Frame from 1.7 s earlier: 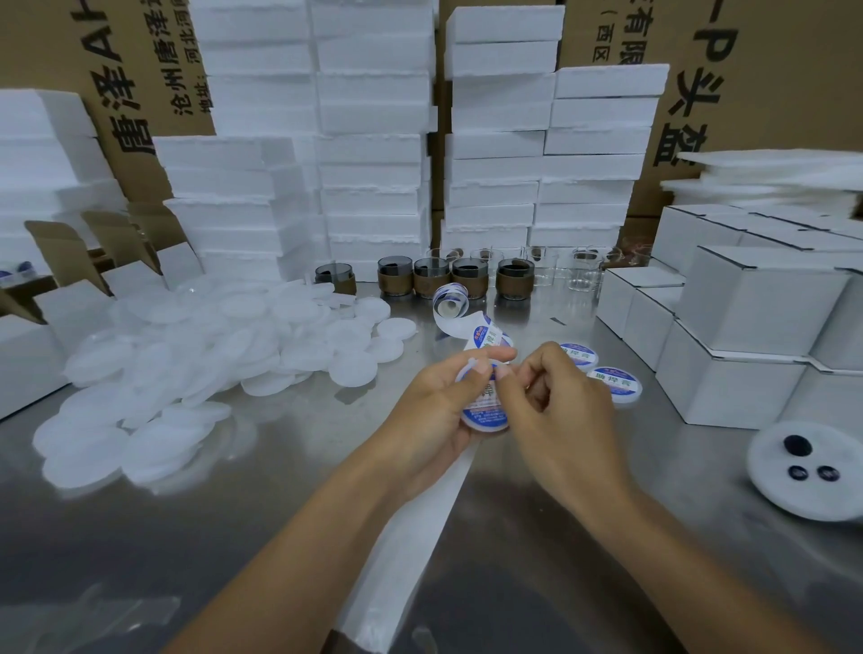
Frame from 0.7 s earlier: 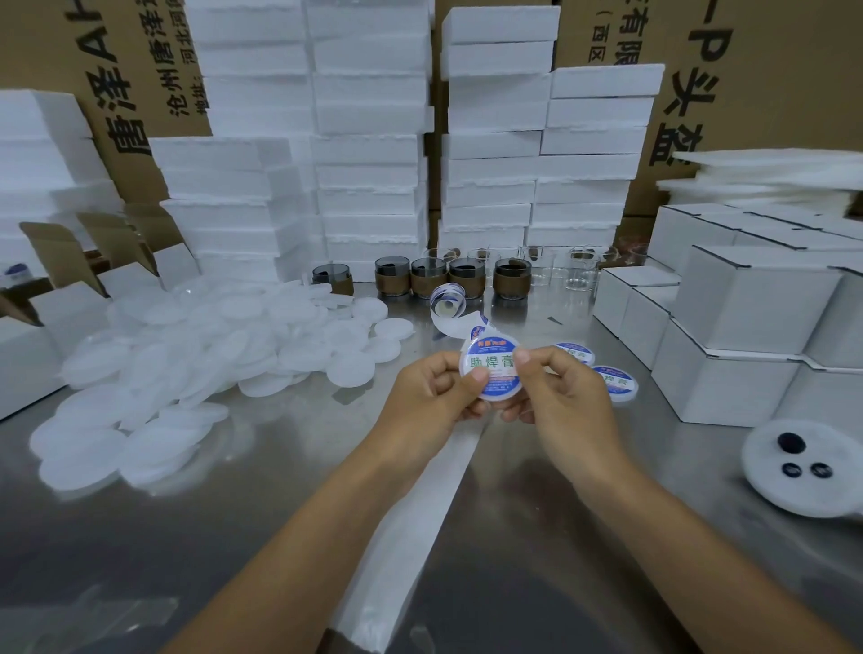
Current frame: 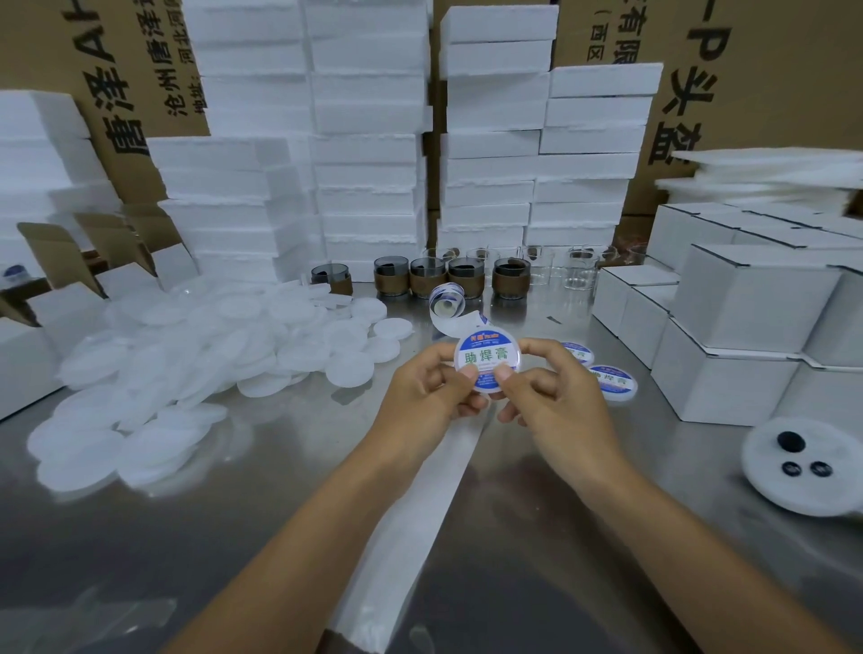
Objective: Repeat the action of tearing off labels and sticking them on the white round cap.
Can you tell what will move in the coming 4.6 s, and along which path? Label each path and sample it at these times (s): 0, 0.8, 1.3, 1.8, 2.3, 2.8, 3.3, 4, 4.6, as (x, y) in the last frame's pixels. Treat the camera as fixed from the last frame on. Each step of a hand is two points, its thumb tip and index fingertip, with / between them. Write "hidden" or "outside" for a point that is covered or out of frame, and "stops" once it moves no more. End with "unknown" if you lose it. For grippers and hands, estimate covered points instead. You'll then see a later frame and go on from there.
white round cap with blue label: (487, 360) (560, 340) (603, 383) (610, 385) (622, 389) stops
white round cap: (349, 369) (349, 369) (354, 369) (357, 375) (471, 360) (444, 368) (426, 376) (424, 389) (431, 389)
label roll with long white backing strip: (458, 434) (458, 434) (458, 434) (458, 434) (458, 434) (458, 434) (458, 412) (472, 414) (461, 419)
left hand: (474, 364)/(485, 351) (450, 363)/(459, 347) (358, 368)/(359, 349) (363, 381)/(364, 385) (438, 343)/(459, 349) (449, 352)/(454, 346) (429, 363)/(438, 359) (433, 377)/(441, 352) (474, 376)/(483, 364)
right hand: (495, 363)/(503, 348) (577, 340)/(574, 336) (613, 361)/(605, 360) (584, 357)/(581, 329) (488, 368)/(488, 347) (498, 365)/(494, 361) (484, 385)/(488, 349) (496, 377)/(495, 341) (484, 371)/(485, 342)

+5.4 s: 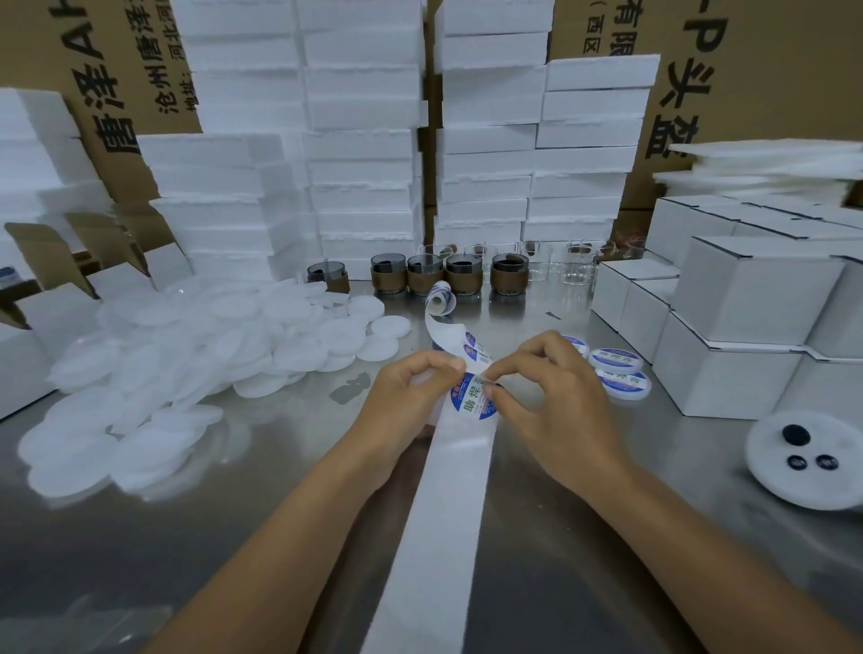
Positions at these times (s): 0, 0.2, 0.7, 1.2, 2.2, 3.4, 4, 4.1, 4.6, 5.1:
white round cap: (431, 394) (435, 402) (426, 380) (447, 358) (476, 366) (487, 371) (484, 384) (482, 380) (487, 374) (492, 359)
label roll with long white backing strip: (465, 426) (468, 429) (478, 412) (475, 435) stops
round blue and white label: (472, 395) (474, 400) (505, 349) (484, 341) (478, 366) (487, 371) (484, 384) (482, 380) (487, 374) (492, 359)
left hand: (465, 358)/(475, 372) (460, 364)/(473, 375) (451, 349)/(459, 352) (444, 360)/(456, 324) (463, 343)/(494, 329) (487, 356)/(504, 329) (476, 363)/(502, 347) (477, 359)/(498, 346) (488, 357)/(491, 349) (496, 375)/(495, 352)
right hand: (485, 383)/(482, 372) (485, 390)/(480, 381) (522, 342)/(521, 351) (496, 339)/(494, 336) (477, 360)/(493, 352) (491, 350)/(506, 360) (491, 356)/(520, 372) (498, 346)/(512, 372) (502, 344)/(505, 364) (501, 351)/(498, 360)

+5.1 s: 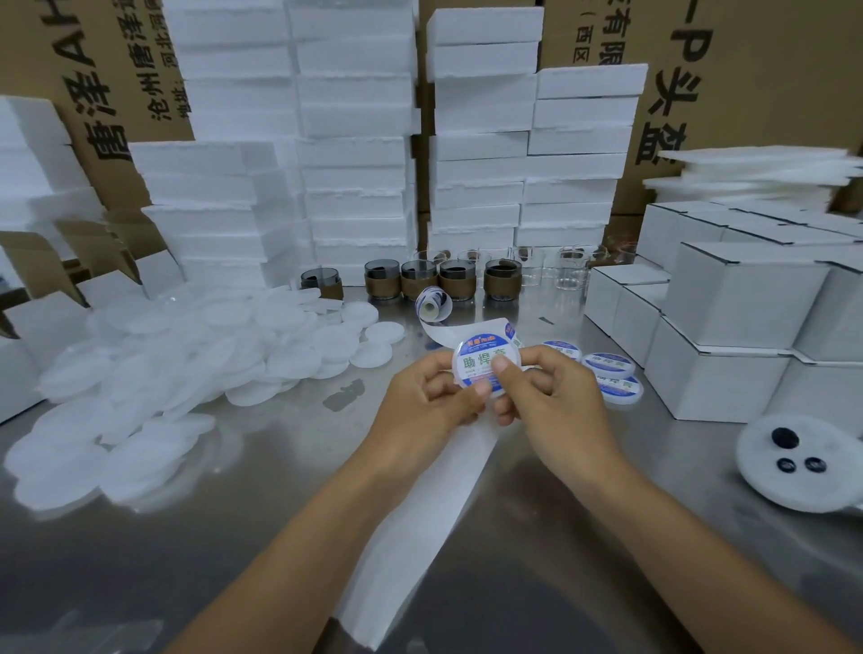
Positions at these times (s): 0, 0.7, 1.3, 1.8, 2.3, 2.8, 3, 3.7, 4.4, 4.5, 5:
white round cap: (485, 365) (479, 361) (475, 363) (580, 324) (587, 359) (574, 355) (568, 357) (591, 351) stops
white round cap: hidden hidden (293, 362) (293, 362) (299, 363) (304, 365) (308, 369) (398, 329) (447, 387) (441, 383) (400, 365)
label roll with long white backing strip: (469, 441) (469, 441) (469, 441) (469, 441) (469, 441) (469, 441) (469, 441) (469, 441) (469, 441) (469, 441) (467, 404)
round blue and white label: (485, 365) (479, 361) (475, 363) (580, 323) (586, 356) (574, 354) (568, 356) (591, 349) stops
left hand: (489, 381)/(488, 358) (463, 356)/(477, 357) (453, 348)/(468, 356) (430, 349)/(439, 351) (330, 360)/(329, 347) (309, 379)/(306, 354) (308, 380)/(308, 371) (387, 327)/(401, 326) (453, 369)/(473, 366) (446, 364)/(462, 359) (402, 352)/(411, 338)
right hand: (494, 357)/(492, 366) (474, 368)/(478, 351) (486, 362)/(490, 341) (591, 328)/(597, 325) (594, 354)/(589, 352) (556, 363)/(552, 335) (547, 367)/(540, 342) (523, 358)/(517, 344) (474, 370)/(470, 370) (494, 357)/(485, 362) (459, 318)/(453, 307)

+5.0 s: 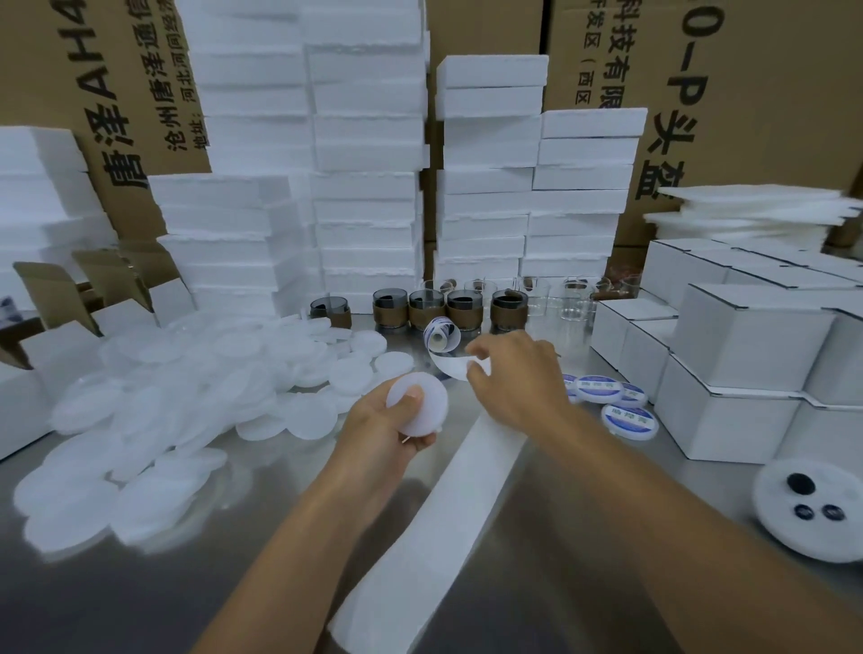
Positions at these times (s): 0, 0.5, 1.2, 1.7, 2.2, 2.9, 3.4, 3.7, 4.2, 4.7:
white round cap: (417, 403) (407, 397) (431, 397) (429, 383) (426, 383) (433, 393) (441, 399) (447, 401) (444, 414) (442, 416)
label roll with long white backing strip: (488, 449) (501, 429) (477, 430) (451, 453) (453, 457) (465, 463) (472, 476) (487, 478) (487, 486) (467, 473)
round blue and white label: hidden hidden (451, 434) (440, 424) (441, 421) (467, 427) (475, 437) (484, 439) (500, 430) (520, 419)
round blue and white label: hidden hidden hidden hidden hidden (476, 378) (476, 390) (480, 401) (470, 401) (466, 414)
left hand: (417, 388)/(425, 373) (407, 382)/(415, 368) (425, 382)/(434, 373) (424, 372)/(449, 373) (423, 371)/(438, 371) (428, 377)/(444, 369) (437, 382)/(455, 375) (445, 381)/(457, 371) (441, 392)/(455, 395) (442, 395)/(448, 393)
right hand: (471, 353)/(465, 341) (489, 372)/(504, 368) (476, 350)/(451, 368) (426, 457)/(424, 443) unknown

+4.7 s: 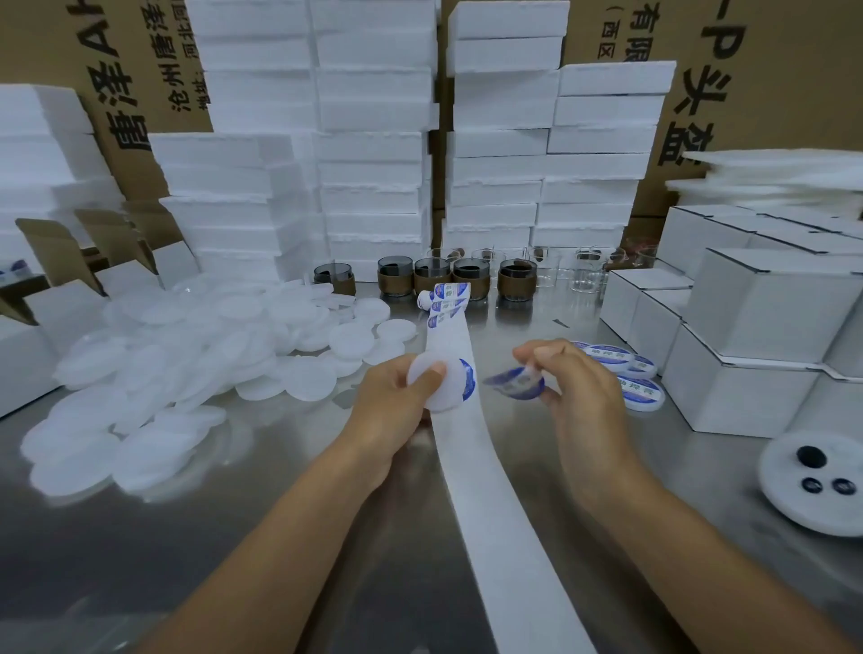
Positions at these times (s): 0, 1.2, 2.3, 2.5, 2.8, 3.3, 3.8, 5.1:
white round cap: (438, 380) (484, 391) (489, 399) (487, 393) (485, 389) (489, 396) (482, 394) (609, 371)
label roll with long white backing strip: (462, 438) (485, 464) stops
round blue and white label: (516, 383) (488, 393) (489, 399) (487, 393) (485, 389) (489, 396) (482, 395) (609, 369)
round blue and white label: (465, 380) hidden hidden hidden hidden hidden hidden (475, 407)
left hand: (440, 361)/(448, 360) (465, 349)/(498, 357) (495, 384)/(507, 375) (483, 377)/(497, 368) (488, 376)/(498, 357) (492, 374)/(499, 366) (476, 356)/(485, 376) (307, 378)/(299, 356)
right hand: (526, 352)/(521, 375) (491, 366)/(501, 369) (497, 375)/(510, 380) (488, 375)/(531, 372) (502, 362)/(489, 377) (499, 363)/(491, 373) (475, 386)/(484, 365) (625, 361)/(650, 359)

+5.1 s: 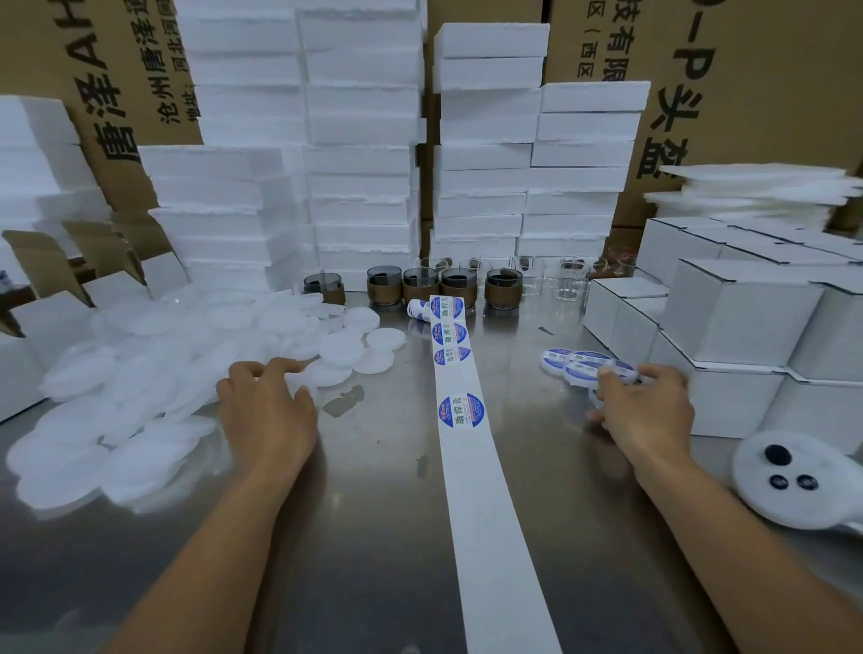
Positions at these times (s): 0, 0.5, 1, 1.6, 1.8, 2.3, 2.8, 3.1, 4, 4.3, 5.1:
white round cap: (587, 376) (535, 383) (535, 383) (535, 383) (535, 383) (535, 383) (535, 383) (535, 383) hidden hidden hidden
white round cap: (301, 383) (299, 386) (462, 400) (442, 399) (407, 390) (397, 391) (409, 403) (408, 401) (415, 404) (408, 399) (431, 390)
label roll with long white backing strip: (468, 445) (468, 445) (468, 445) (468, 445) (468, 445) (474, 456) (476, 443) (459, 446) (470, 450) (458, 449) (455, 458)
round blue and white label: (587, 373) (535, 381) (535, 381) (535, 381) (535, 381) (535, 381) (535, 381) (535, 381) hidden hidden hidden
round blue and white label: (461, 411) (461, 411) (461, 411) (461, 411) (461, 411) (457, 409) (459, 385) (456, 393) (465, 401) (454, 406) (448, 384)
left hand: (298, 387)/(290, 365) (297, 384)/(283, 353) (465, 395)/(480, 385) (452, 370)/(465, 373) (413, 362)/(422, 354) (402, 364)/(408, 354) (437, 369)/(439, 370) (437, 371)/(439, 366) (447, 369)/(455, 373) (434, 360)/(436, 368) (390, 335)/(451, 348)
right hand: (606, 366)/(630, 364) (571, 377)/(565, 359) (480, 373)/(469, 372) (464, 388)/(460, 381) (494, 387)/(483, 386) (457, 425)/(468, 394) (455, 402)/(468, 391) (475, 386)/(486, 350) (479, 399)/(480, 381) (473, 400)/(469, 398) (458, 376)/(463, 383)

